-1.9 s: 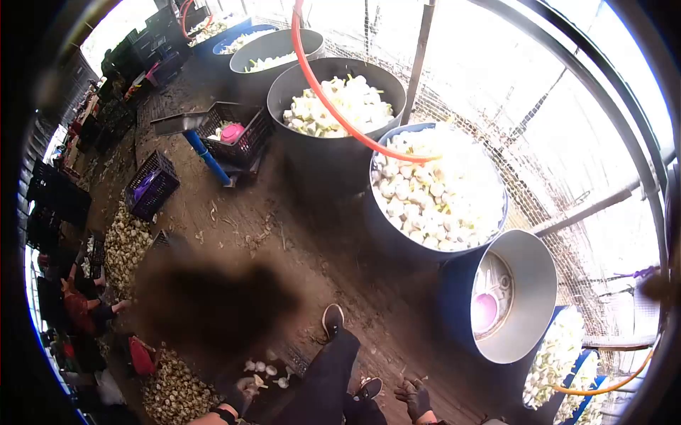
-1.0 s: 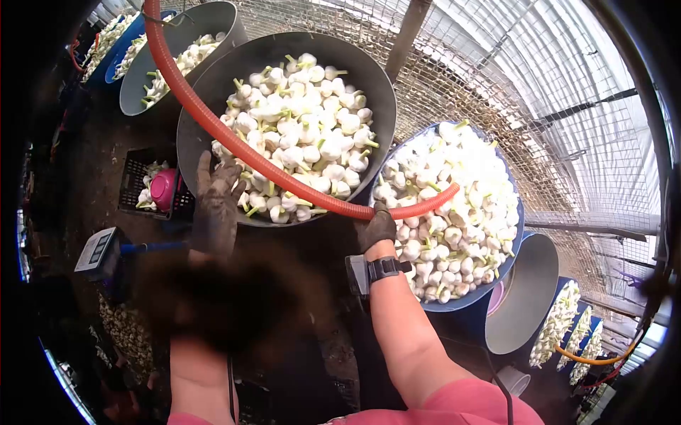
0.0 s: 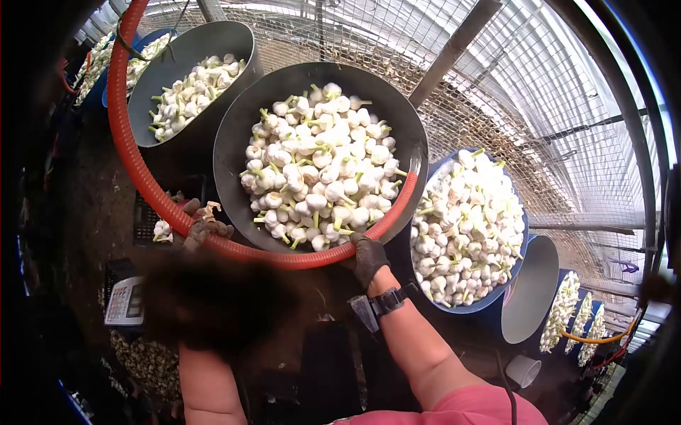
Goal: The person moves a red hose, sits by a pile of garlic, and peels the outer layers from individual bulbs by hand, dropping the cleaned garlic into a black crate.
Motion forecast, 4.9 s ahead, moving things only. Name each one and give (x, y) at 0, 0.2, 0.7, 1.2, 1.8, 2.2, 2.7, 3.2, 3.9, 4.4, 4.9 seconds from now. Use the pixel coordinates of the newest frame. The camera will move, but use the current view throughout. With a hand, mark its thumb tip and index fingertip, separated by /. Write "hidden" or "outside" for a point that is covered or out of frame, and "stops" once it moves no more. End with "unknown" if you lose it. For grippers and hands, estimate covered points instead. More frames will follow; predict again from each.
red hose: (176, 216) (180, 201) (213, 191) (211, 151) (211, 151) (211, 151) (211, 151) hidden hidden hidden hidden
left hand: (202, 223)/(196, 199) (217, 215)/(211, 194) (245, 213)/(239, 195) (266, 356)/(262, 345) (350, 415)/(347, 410) outside (487, 417)/(486, 413) outside outside outside outside
right hand: (353, 230)/(349, 233) (343, 226)/(340, 226) (343, 254)/(341, 250) (401, 325)/(401, 316) (468, 310)/(472, 302) (464, 335)/(466, 332) (420, 383)/(421, 378) outside/(374, 424) outside outside outside

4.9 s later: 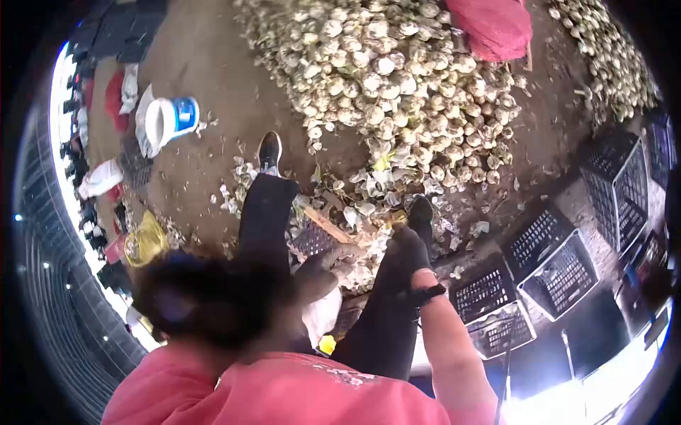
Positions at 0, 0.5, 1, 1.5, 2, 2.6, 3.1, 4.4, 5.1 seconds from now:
garlic bulb: hidden hidden (359, 229) (345, 185) (283, 253) (307, 222) hidden (348, 212) (350, 204)
left hand: (347, 265)/(356, 251) (306, 231)/(313, 227) (312, 196)/(320, 192) (341, 173)/(351, 170) (271, 248)/(286, 243) (302, 221)/(310, 213) (335, 168)/(337, 150) (347, 190)/(351, 189) (344, 215)/(354, 200)
right hand: (390, 239)/(395, 223) (332, 186)/(342, 175) (354, 227)/(366, 221) (343, 188)/(357, 182) (283, 254)/(281, 257) (306, 223)/(309, 218) (303, 202)/(313, 195) (357, 215)/(357, 202) (353, 212)/(359, 212)

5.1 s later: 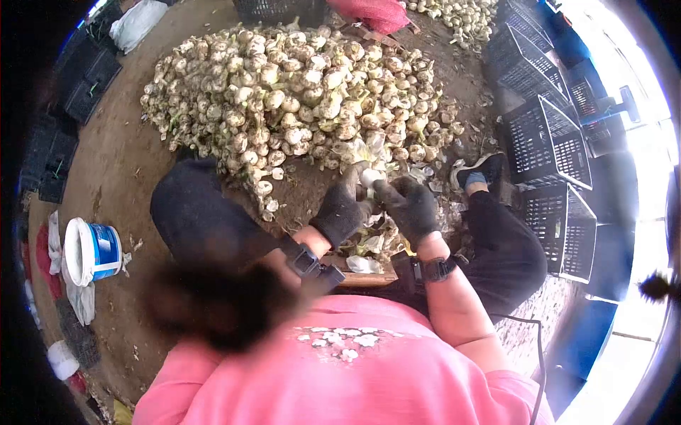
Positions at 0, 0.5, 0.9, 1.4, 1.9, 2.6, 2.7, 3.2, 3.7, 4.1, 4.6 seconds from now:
garlic bulb: (370, 177) (377, 189) (367, 183) (381, 185) (410, 187) hidden hidden hidden hidden hidden hidden
garlic bulb: hidden hidden hidden hidden hidden hidden hidden (386, 179) (390, 184) (396, 192) (400, 181)
left hand: (372, 199)/(373, 166) (372, 205)/(374, 173) (361, 197)/(361, 169) (369, 204)/(380, 176) (369, 221)/(382, 190) (360, 207)/(364, 197) (362, 201)/(366, 192) (374, 171)/(375, 171) (370, 176)/(374, 153) (383, 192)/(399, 177) (371, 206)/(371, 185)
right hand: (382, 184)/(388, 188) (389, 187)/(386, 190) (368, 190)/(379, 193) (394, 202)/(398, 197) (416, 190)/(414, 179) (407, 146)/(417, 140) (406, 146)/(417, 141) (378, 189)/(388, 146) (383, 188)/(396, 160) (410, 174)/(391, 176) (420, 172)/(407, 162)

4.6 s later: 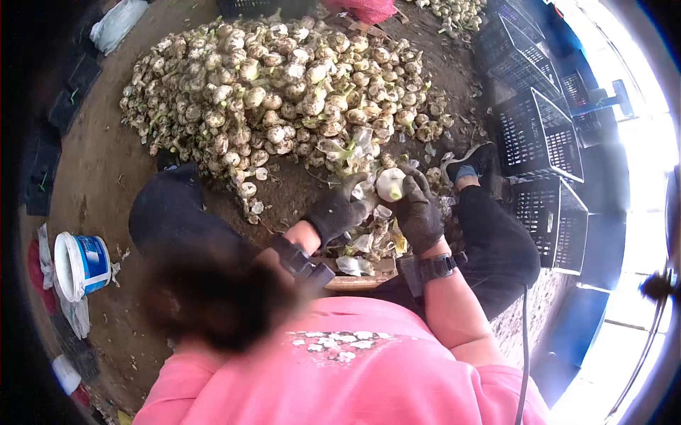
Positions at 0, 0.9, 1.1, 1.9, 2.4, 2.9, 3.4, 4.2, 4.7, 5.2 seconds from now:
garlic bulb: (390, 184) (376, 194) (395, 212) (378, 203) (370, 202) (516, 192) hidden hidden hidden hidden
garlic bulb: hidden hidden hidden hidden hidden hidden hidden (375, 179) (375, 189) (383, 201)
left hand: (360, 209)/(359, 186) (365, 213)/(376, 171) (383, 233)/(397, 180) (374, 198)/(382, 167) (368, 205)/(371, 183) (347, 216)/(358, 205) (350, 212)/(361, 199) (362, 166)/(366, 174) (357, 181)/(361, 156) (360, 196)/(378, 186)
right hand: (412, 174)/(398, 163) (383, 194)/(381, 190) (381, 180)/(378, 175) (409, 208)/(406, 212) (388, 232)/(390, 233) (503, 195)/(511, 178) (429, 172)/(430, 165) (367, 189)/(379, 156) (364, 199)/(381, 170) (396, 180)/(375, 183)

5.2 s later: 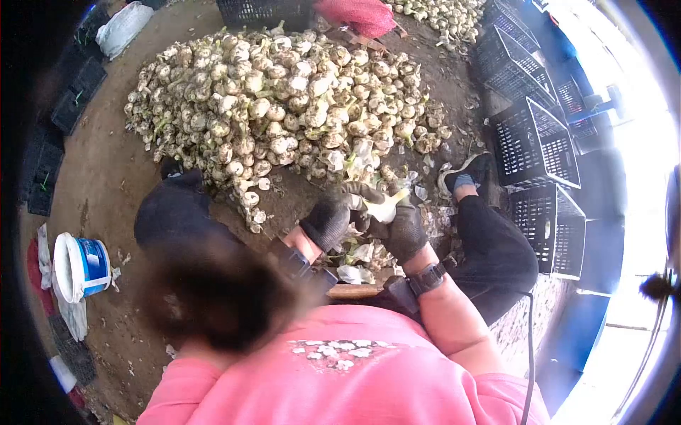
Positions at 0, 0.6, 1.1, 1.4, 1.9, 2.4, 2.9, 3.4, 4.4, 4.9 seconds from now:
garlic bulb: (383, 209) (378, 203) (370, 203) (403, 224) (384, 215) (411, 223) hidden hidden hidden hidden
garlic bulb with long green stem: hidden hidden hidden hidden hidden hidden hidden (373, 165) (381, 199) (383, 207)
left hand: (361, 204)/(379, 195) (380, 219)/(383, 186) (364, 221)/(370, 186) (384, 249)/(408, 203) (386, 220)/(392, 194) (388, 244)/(400, 210) (376, 249)/(393, 228) (368, 233)/(378, 211) (373, 183)/(372, 177) (363, 195)/(373, 175)
right hand: (396, 188)/(376, 192) (393, 193)/(384, 185) (380, 203)/(376, 208) (374, 201)/(371, 196) (404, 222)/(400, 203) (412, 221)/(411, 208) (384, 194)/(392, 177) (392, 251)/(393, 246) (377, 215)/(383, 181) (390, 213)/(391, 191)

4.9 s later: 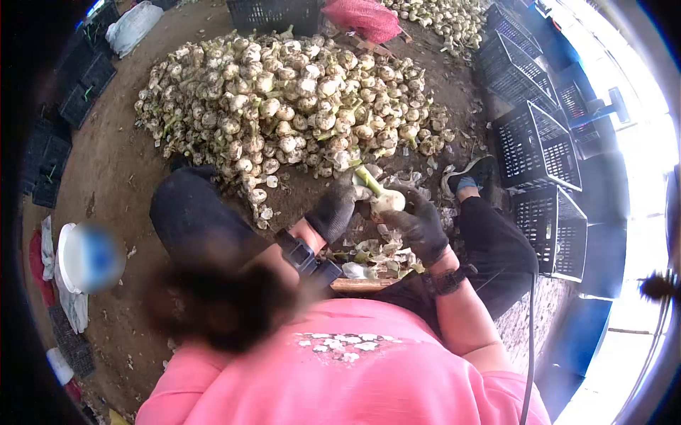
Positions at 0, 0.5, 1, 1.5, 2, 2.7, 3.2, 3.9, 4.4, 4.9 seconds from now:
garlic bulb with long green stem: (387, 201) (406, 195) (392, 197) (392, 203) (395, 196) (395, 199) (389, 217) (391, 192) (379, 184) (410, 217)
left hand: (369, 188)/(379, 171) (365, 189)/(375, 176) (378, 187)/(378, 184) (381, 188)/(384, 164) (379, 189)/(383, 167) (380, 204)/(398, 171) (366, 194)/(372, 193) (385, 213)/(384, 177) (370, 196)/(372, 157) (390, 227)/(402, 198)
right hand: (394, 206)/(395, 185) (419, 188)/(404, 178) (382, 210)/(400, 174) (402, 197)/(392, 184) (394, 202)/(401, 177) (411, 186)/(394, 185) (395, 207)/(382, 196) (410, 187)/(404, 178) (389, 193)/(383, 197) (413, 183)/(409, 180)

